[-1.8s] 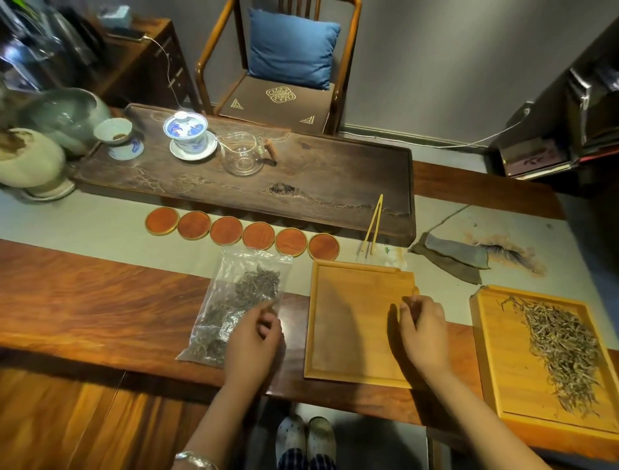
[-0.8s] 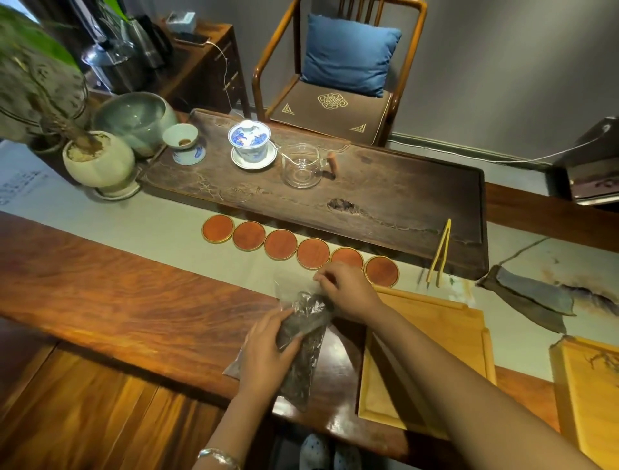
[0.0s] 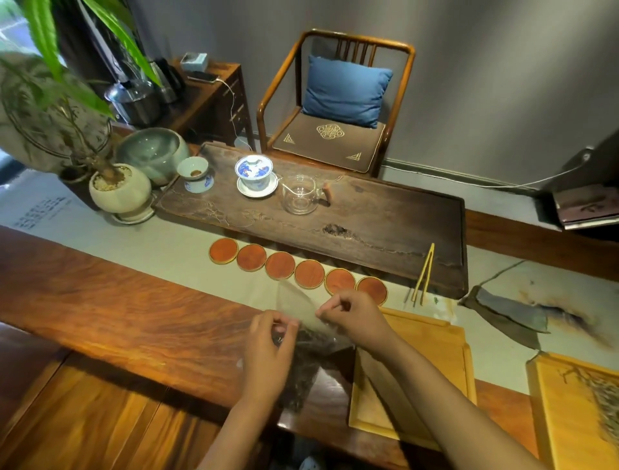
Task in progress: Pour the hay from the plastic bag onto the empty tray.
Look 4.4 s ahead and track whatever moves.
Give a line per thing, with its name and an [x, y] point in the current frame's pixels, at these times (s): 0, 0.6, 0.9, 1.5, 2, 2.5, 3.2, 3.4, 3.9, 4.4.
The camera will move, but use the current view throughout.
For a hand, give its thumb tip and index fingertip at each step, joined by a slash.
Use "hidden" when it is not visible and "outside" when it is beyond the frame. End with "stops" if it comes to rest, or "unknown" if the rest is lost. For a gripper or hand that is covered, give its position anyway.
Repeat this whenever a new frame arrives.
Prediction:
clear plastic bag: [305, 347] [345, 354] [342, 357] [337, 359] [340, 346] [342, 360] [359, 344] [361, 341] [428, 383] [423, 398]
bunch of dried hay strands: [302, 366] [314, 369] [320, 370] [335, 373] [338, 354] [333, 377] [339, 414] [342, 392] [403, 436] [411, 438]
left hand: [295, 322]/[293, 322] [331, 320]/[346, 343] [333, 323]/[336, 353] [291, 327]/[298, 353] [373, 403]/[311, 290] [352, 358]/[326, 319] [395, 367]/[343, 275] [387, 361]/[324, 261] [387, 427]/[376, 366] [400, 437]/[385, 400]
right hand: [317, 311]/[319, 315] [338, 332]/[337, 340] [343, 330]/[343, 335] [385, 316]/[387, 325] [368, 324]/[367, 331] [382, 336]/[382, 332] [324, 363]/[350, 322] [340, 363]/[364, 326] [416, 392]/[409, 367] [417, 440]/[427, 393]

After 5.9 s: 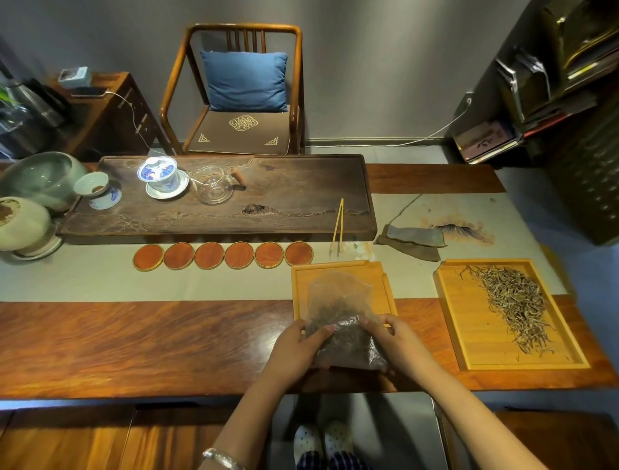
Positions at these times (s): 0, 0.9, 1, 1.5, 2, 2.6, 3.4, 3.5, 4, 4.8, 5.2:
clear plastic bag: [344, 325] [353, 318] [353, 319] [354, 344] [361, 329] [359, 314] [353, 324] [349, 317] [267, 295] [235, 322] [225, 325]
bunch of dried hay strands: [343, 334] [346, 305] [346, 303] [349, 307] [350, 307] [345, 318] stops
left hand: [332, 324]/[324, 331] [320, 300]/[324, 314] [314, 295]/[321, 320] [320, 328]/[321, 343] [320, 309]/[320, 320] [316, 298]/[320, 292] [317, 315]/[309, 292] [312, 313]/[304, 290] [226, 309]/[218, 288] [203, 341]/[204, 326] [255, 310]/[258, 301]
right hand: [360, 319]/[366, 332] [378, 291]/[378, 317] [379, 292]/[379, 318] [381, 314]/[388, 336] [394, 310]/[392, 318] [395, 297]/[391, 314] [408, 290]/[406, 309] [403, 292]/[399, 303] [309, 274]/[308, 269] [280, 286]/[285, 291] [347, 227]/[331, 213]

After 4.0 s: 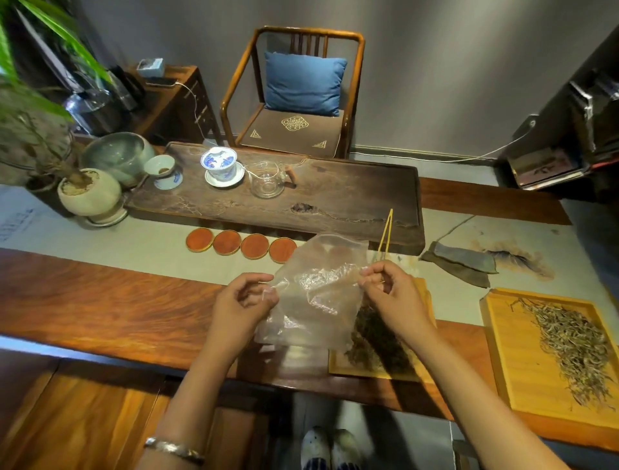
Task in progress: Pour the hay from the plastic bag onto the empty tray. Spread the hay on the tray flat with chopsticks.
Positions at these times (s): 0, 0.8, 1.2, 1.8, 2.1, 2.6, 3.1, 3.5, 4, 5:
clear plastic bag: [314, 294] [272, 314] [262, 316] stops
bunch of dried hay strands: [375, 337] [375, 337] [375, 337] [375, 337] [375, 337] [383, 329] [384, 329] [383, 329] [379, 332] [373, 322]
bamboo chopsticks (tongs): [385, 235] [385, 235] [386, 237] [408, 266] [406, 328] [385, 339] [369, 346] [374, 356] [408, 350] [392, 301]
left hand: [276, 301]/[272, 279] [242, 327]/[244, 313] [296, 306]/[301, 298] [334, 318]/[334, 312] [333, 319]/[335, 314] [331, 320]/[327, 324] stops
right hand: [361, 280]/[360, 275] [323, 287]/[327, 292] [396, 239]/[382, 222] [416, 279]/[416, 272] [415, 348]/[413, 332] [393, 360]/[394, 340] [381, 365]/[382, 349] [384, 378]/[387, 362] [415, 372]/[419, 359] [400, 318]/[404, 307]

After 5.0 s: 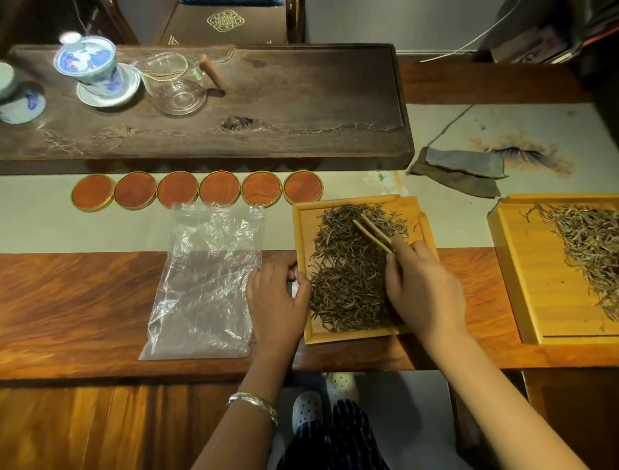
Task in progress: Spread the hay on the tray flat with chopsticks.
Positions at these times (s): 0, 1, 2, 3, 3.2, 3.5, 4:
bunch of dried hay strands: [355, 267] [343, 265] [358, 267] [362, 269] [363, 268] [361, 267] [355, 267]
bamboo chopsticks (tongs): [377, 235] [341, 231] [349, 324] [420, 315] [362, 302] [351, 282] [392, 248]
right hand: [391, 257]/[394, 241] [353, 243]/[356, 229] [369, 347]/[368, 325] [441, 345]/[438, 325] [377, 329]/[377, 306] [364, 305]/[367, 284] [401, 270]/[408, 251]

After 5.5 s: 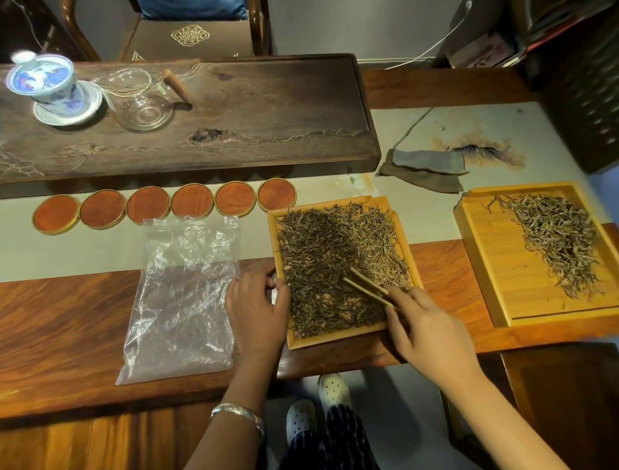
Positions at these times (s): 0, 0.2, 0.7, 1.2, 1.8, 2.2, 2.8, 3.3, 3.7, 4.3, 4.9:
bamboo chopsticks (tongs): [372, 289] [390, 284] [374, 283] [386, 267] [414, 271] [418, 309] [359, 224] [375, 231] [357, 279] [347, 286] [311, 224]
right hand: [387, 313]/[385, 287] [406, 310]/[405, 286] [388, 305]/[386, 281] [398, 291]/[400, 270] [430, 298]/[430, 273] [440, 343]/[435, 314] [370, 237]/[372, 227] [386, 241]/[386, 227] [374, 296]/[369, 274] [366, 307]/[360, 282] [323, 231]/[323, 216]

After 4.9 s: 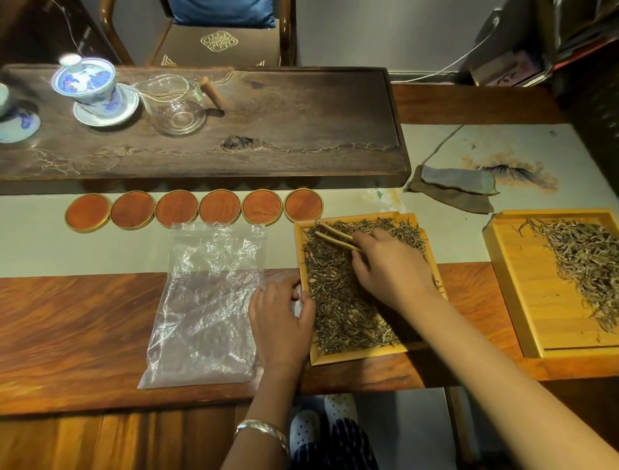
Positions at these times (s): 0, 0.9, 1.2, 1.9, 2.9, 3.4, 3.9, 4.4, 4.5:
bamboo chopsticks (tongs): [340, 238] [363, 289] [381, 306] [392, 269] [411, 267] [419, 301] [402, 320] [393, 302] [379, 284]
right hand: [353, 247]/[353, 231] [381, 308]/[375, 286] [397, 327]/[390, 303] [406, 286]/[403, 266] [424, 283]/[424, 265] [432, 328]/[430, 303] [417, 346]/[415, 321] [409, 329]/[406, 303] [395, 307]/[392, 284]

